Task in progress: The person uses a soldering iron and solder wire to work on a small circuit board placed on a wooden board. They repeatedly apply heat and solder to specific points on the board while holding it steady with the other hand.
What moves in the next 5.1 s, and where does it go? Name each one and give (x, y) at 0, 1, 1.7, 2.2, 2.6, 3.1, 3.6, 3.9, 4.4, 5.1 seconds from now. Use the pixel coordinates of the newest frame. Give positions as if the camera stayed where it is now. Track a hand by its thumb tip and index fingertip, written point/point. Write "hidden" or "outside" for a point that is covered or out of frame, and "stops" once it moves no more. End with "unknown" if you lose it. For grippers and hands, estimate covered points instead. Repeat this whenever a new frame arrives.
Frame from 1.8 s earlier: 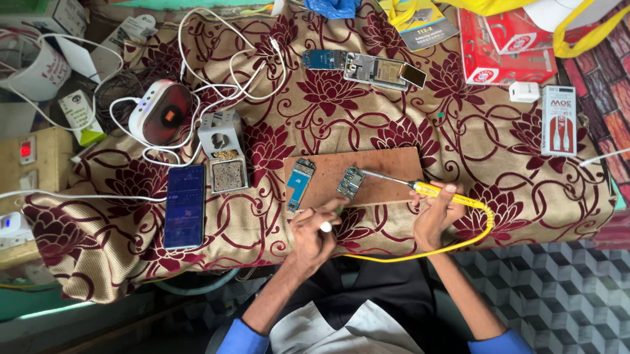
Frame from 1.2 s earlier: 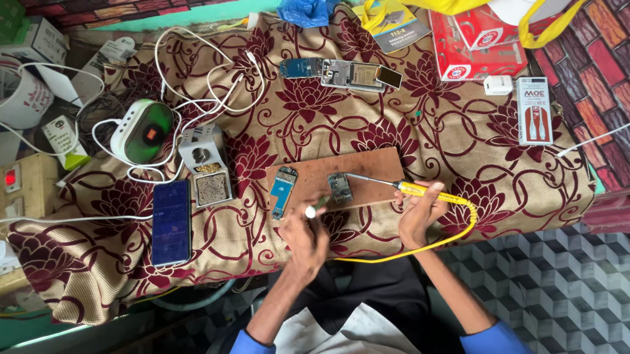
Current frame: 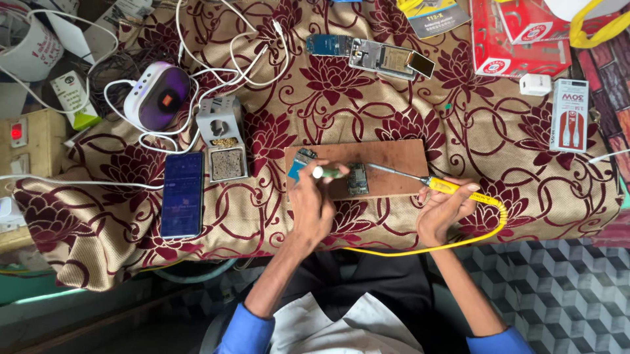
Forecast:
small dark green circuit board: (357, 179) (351, 175) (349, 169) (355, 170) (350, 170) (348, 171) stops
green tool with white cap: (327, 172) (316, 181) (309, 184) (331, 197) (317, 189) stops
left hand: (319, 183)/(324, 162) (310, 190)/(313, 172) (312, 185)/(308, 177) (324, 203)/(328, 189) (312, 195)/(313, 176) (309, 193)/(305, 175) (309, 196)/(306, 174) (307, 196)/(304, 171) (311, 200)/(306, 171) (311, 200)/(307, 170)
right hand: (477, 189)/(452, 183) (467, 190)/(443, 186) (471, 188)/(446, 186) (477, 188)/(453, 181) (471, 187)/(448, 180) (471, 186)/(446, 184) (470, 181)/(444, 187) (466, 178)/(443, 186) stops

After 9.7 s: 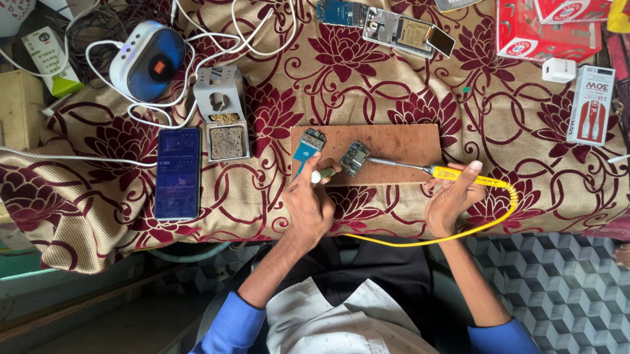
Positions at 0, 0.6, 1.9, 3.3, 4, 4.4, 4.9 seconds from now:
small dark green circuit board: (354, 158) (355, 158) (354, 157) (356, 161) (360, 171) (353, 173) (363, 163)
green tool with white cap: (323, 174) (323, 174) (324, 175) (322, 162) (338, 180) (321, 168) (327, 167)
left hand: (317, 186)/(315, 150) (318, 186)/(316, 152) (318, 187)/(317, 151) (314, 173)/(314, 152) (329, 196)/(334, 171) (322, 189)/(314, 161) (321, 185)/(324, 160)
right hand: (478, 168)/(449, 169) (479, 167)/(450, 168) (477, 165)/(449, 167) (483, 168)/(453, 164) (488, 170)/(456, 165) (490, 175)/(458, 167) (490, 180)/(461, 171)

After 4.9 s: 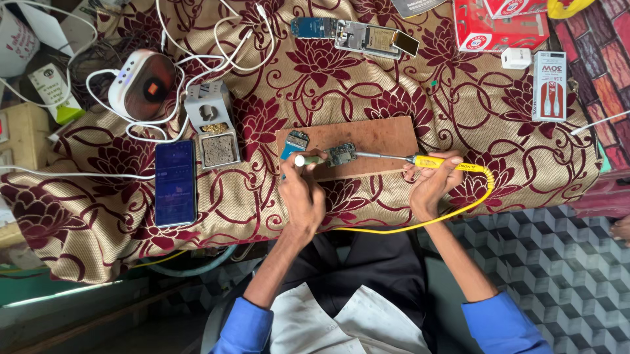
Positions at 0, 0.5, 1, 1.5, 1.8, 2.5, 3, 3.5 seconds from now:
yellow soldering iron: (421, 161) (419, 166) (420, 163) (421, 166) (421, 166) (422, 169) (425, 163) (422, 174)
right hand: (460, 159)/(436, 156) (453, 155)/(431, 162) (454, 154)/(432, 161) (458, 155)/(435, 161) (458, 155)/(434, 161) (457, 159)/(433, 165) (459, 165)/(431, 155) (432, 182)/(431, 169)

